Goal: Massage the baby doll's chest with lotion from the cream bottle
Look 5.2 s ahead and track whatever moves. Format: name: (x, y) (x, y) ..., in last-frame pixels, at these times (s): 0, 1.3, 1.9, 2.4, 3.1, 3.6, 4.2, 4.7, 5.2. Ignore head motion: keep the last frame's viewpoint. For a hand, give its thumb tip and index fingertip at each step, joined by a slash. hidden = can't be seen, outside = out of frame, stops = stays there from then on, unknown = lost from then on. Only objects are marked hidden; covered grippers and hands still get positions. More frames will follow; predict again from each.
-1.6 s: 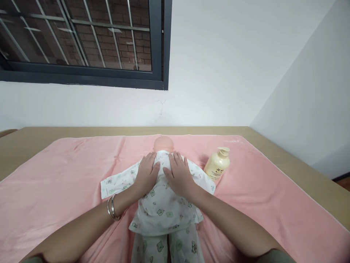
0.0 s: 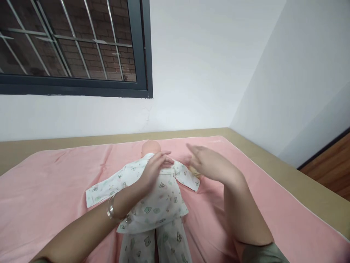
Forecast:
left hand: (164, 153)/(169, 151) (158, 159)/(179, 157) (131, 148)/(157, 147) (142, 160)/(151, 152) (136, 158)/(141, 154) (142, 162)/(146, 159) (141, 159)/(143, 153) (146, 159)/(144, 156) (147, 160)/(147, 160)
right hand: (188, 157)/(186, 146) (173, 150)/(175, 134) (130, 223)/(136, 182) (159, 156)/(164, 139) (147, 177)/(145, 163) (146, 183)/(139, 168) (143, 189)/(140, 175) (154, 164)/(159, 155) (152, 169)/(155, 157)

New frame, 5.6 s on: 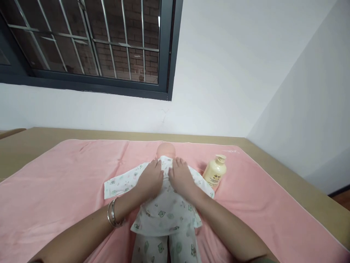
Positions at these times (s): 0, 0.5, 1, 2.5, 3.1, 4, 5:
left hand: (163, 170)/(165, 165) (160, 164)/(161, 159) (159, 164)/(161, 158) (161, 167)/(161, 160) (162, 170)/(164, 162) (164, 168)/(166, 161) (157, 168)/(153, 156)
right hand: (171, 168)/(173, 159) (168, 165)/(173, 157) (163, 177)/(168, 162) (169, 164)/(173, 157) (170, 165)/(174, 158) (170, 162)/(175, 156) (161, 176)/(159, 164)

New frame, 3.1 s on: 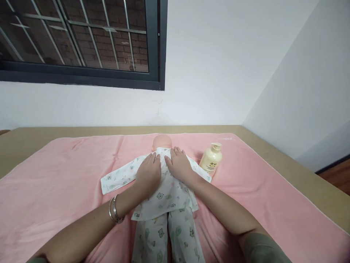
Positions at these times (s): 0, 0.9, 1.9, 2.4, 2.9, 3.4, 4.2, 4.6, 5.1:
left hand: (159, 163)/(161, 154) (160, 160)/(162, 153) (153, 161)/(148, 149) (152, 161)/(149, 149) (151, 146)/(148, 136) (193, 139)/(200, 143) (198, 142)/(203, 145) (157, 133)/(181, 135) (165, 146)/(185, 149)
right hand: (166, 157)/(171, 150) (167, 154)/(171, 148) (157, 168)/(154, 157) (163, 223)/(152, 201) (163, 208)/(160, 203) outside/(152, 257) (214, 145)/(210, 140) (154, 167)/(159, 140) (158, 162)/(163, 139)

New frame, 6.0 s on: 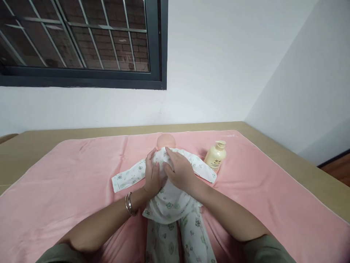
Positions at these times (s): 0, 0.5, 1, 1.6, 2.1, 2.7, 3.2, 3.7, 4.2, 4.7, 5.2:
left hand: (157, 161)/(153, 150) (161, 162)/(156, 150) (164, 166)/(160, 152) (167, 166)/(166, 153) (167, 162)/(165, 150) (165, 160)/(162, 150) (164, 163)/(163, 152) (162, 158)/(164, 157) (166, 159)/(160, 149) (161, 155)/(160, 148) (168, 167)/(164, 155)
right hand: (165, 161)/(165, 146) (170, 164)/(166, 153) (170, 166)/(166, 154) (185, 163)/(179, 160) (173, 160)/(174, 150) (170, 168)/(172, 155) (172, 165)/(174, 154) (172, 165)/(173, 159) (172, 156)/(175, 147) (170, 169)/(174, 156) (173, 163)/(175, 153)

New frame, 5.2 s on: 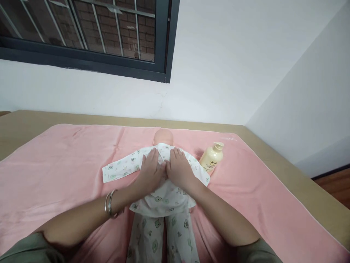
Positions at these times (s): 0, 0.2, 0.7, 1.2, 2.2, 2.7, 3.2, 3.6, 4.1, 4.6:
left hand: (162, 163)/(160, 150) (161, 160)/(159, 147) (160, 158)/(157, 147) (161, 158)/(157, 147) (155, 155)/(155, 146) (158, 158)/(157, 147) (158, 158)/(156, 146) (162, 168)/(157, 151) (167, 174)/(154, 150) (156, 165)/(152, 147)
right hand: (167, 159)/(172, 149) (167, 157)/(171, 149) (169, 152)/(172, 146) (169, 157)/(167, 157) (161, 164)/(167, 150) (165, 157)/(168, 147) (164, 164)/(168, 152) (173, 170)/(171, 163) (163, 157)/(162, 145) (164, 160)/(159, 150)

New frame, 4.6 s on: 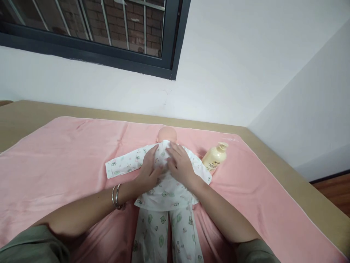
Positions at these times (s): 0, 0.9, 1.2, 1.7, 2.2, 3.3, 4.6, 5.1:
left hand: (160, 162)/(157, 144) (152, 144)/(153, 144) (152, 145)/(153, 141) (198, 142)/(207, 145) (201, 162)/(210, 166) (166, 188)/(182, 187) (160, 167)/(152, 154) (148, 164)/(142, 153)
right hand: (169, 158)/(163, 147) (165, 199)/(164, 169) (176, 209)/(173, 181) (219, 154)/(220, 137) (215, 150)/(212, 139) (148, 237)/(164, 187) (184, 169)/(181, 155) (149, 183)/(146, 165)

